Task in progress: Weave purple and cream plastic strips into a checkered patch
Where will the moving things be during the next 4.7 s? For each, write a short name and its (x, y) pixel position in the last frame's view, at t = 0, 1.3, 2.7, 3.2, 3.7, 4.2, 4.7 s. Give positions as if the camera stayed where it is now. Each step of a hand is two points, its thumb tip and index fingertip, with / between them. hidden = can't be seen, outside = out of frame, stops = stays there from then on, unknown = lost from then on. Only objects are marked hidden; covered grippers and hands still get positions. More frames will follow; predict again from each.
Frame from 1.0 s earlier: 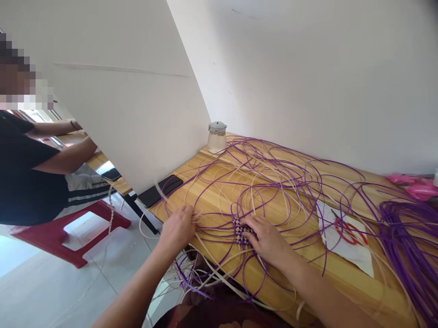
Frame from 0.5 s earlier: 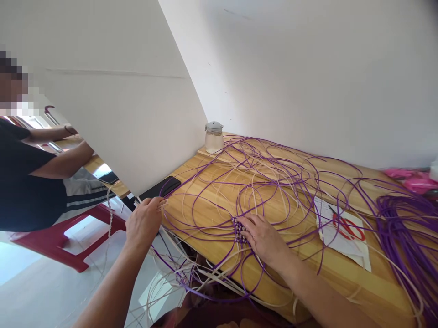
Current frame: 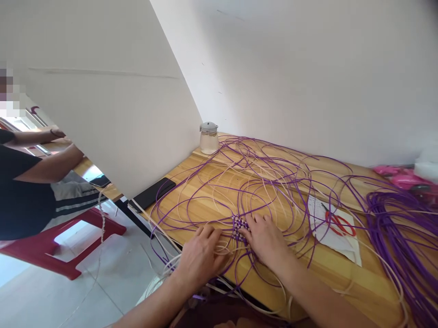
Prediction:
purple and cream woven patch: (240, 229) (253, 231) (262, 242) (255, 237) (255, 233) stops
long cream plastic strip: hidden hidden (272, 218) (262, 241) (248, 271) (252, 260) (308, 164)
left hand: (224, 245)/(222, 232) (238, 184)/(232, 192) (269, 218)/(265, 223) (249, 206)/(249, 217) (254, 210)/(250, 216) (256, 211)/(250, 217) (246, 201)/(244, 217)
right hand: (242, 228)/(246, 221) (251, 225)/(261, 220) (278, 211)/(272, 216) unknown

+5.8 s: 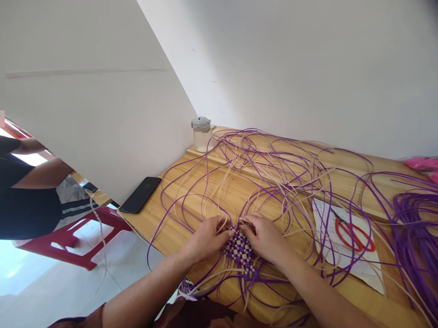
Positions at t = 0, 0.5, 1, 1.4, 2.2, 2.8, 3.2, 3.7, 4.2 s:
purple and cream woven patch: (240, 250) (243, 254) (249, 255) (249, 251) (248, 250) (245, 254) (247, 252) (248, 248) (247, 246)
long cream plastic strip: hidden hidden hidden (252, 196) (249, 213) (251, 227) (249, 207) (246, 213) (244, 218)
left hand: (232, 232)/(233, 227) (239, 234)/(237, 230) (248, 234)/(248, 232) (247, 228)/(244, 227) (246, 223)/(241, 226) (246, 224)/(242, 226) (247, 226)/(241, 228) (247, 227)/(242, 226) (246, 223)/(239, 224)
right hand: (244, 223)/(241, 228) (245, 221)/(241, 227) (247, 218)/(235, 209) (258, 192)/(248, 186) (259, 221)/(247, 207) (240, 236)/(240, 218) (241, 212)/(241, 217) (254, 209)/(246, 205) (249, 218)/(243, 221)

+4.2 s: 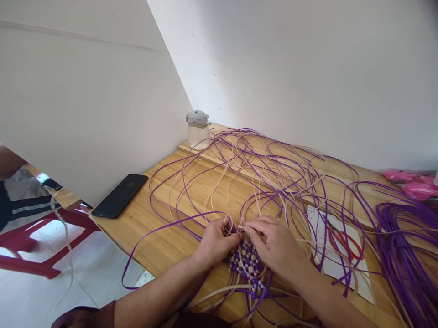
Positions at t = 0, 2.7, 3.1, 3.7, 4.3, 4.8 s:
long cream plastic strip: (244, 228) hidden hidden (264, 219) (251, 212) (251, 213)

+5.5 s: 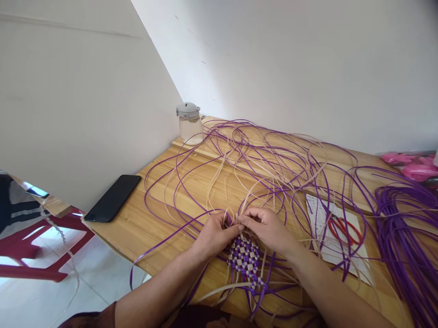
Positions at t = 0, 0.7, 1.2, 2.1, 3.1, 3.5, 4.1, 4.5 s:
long cream plastic strip: (244, 206) (243, 205) (244, 205) (243, 209) (242, 206) (242, 204) (249, 194) (247, 209)
left hand: (245, 226)/(236, 229) (246, 228)/(237, 229) (244, 229)/(237, 230) (244, 229)/(235, 228) (242, 229)/(236, 228) stops
right hand: (240, 220)/(240, 225) (249, 219)/(243, 215) (244, 223)/(238, 221) (253, 226)/(252, 235) (242, 221)/(245, 222) (241, 220)/(236, 216) (244, 227)/(244, 230) (250, 199)/(250, 197)

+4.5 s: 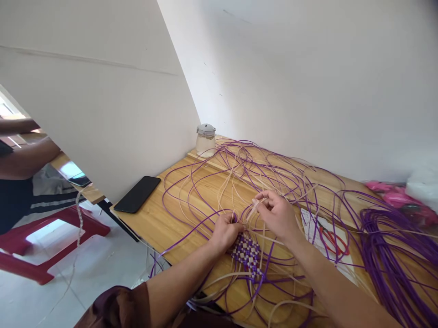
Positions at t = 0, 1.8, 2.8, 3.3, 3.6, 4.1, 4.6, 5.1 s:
long cream plastic strip: (253, 210) (257, 211) (247, 220) (243, 223) (245, 221) (248, 211) stops
left hand: (244, 228)/(242, 228) (249, 229)/(243, 230) (249, 230)/(244, 230) (248, 219)/(246, 223) (245, 217)/(239, 229) (245, 218)/(240, 235) (242, 218)/(237, 236) (245, 218)/(238, 231)
right hand: (255, 201)/(256, 201) (259, 197)/(259, 190) (235, 216)/(232, 221) (232, 212)/(230, 217) (241, 207)/(244, 212) (248, 222)/(244, 221) (244, 222)/(245, 221) (250, 223)/(248, 220)

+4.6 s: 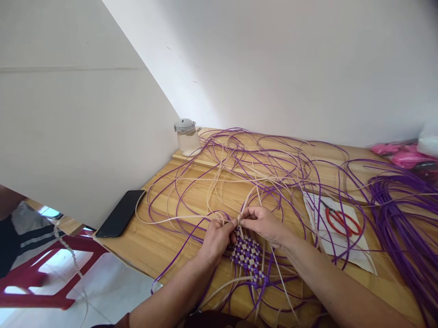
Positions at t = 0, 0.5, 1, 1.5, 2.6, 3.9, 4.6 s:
long cream plastic strip: (244, 208) (240, 208) (237, 212) (238, 211) (241, 216) (239, 206) (238, 192)
left hand: (237, 219)/(234, 239) (240, 218)/(235, 233) (238, 217)/(234, 235) (237, 218)/(234, 234) (239, 218)/(237, 227) stops
right hand: (239, 223)/(240, 221) (246, 223)/(244, 218) (244, 232)/(247, 237) (244, 232)/(246, 238) (238, 237)/(242, 246) (239, 213)/(241, 220) (233, 182)/(231, 190)

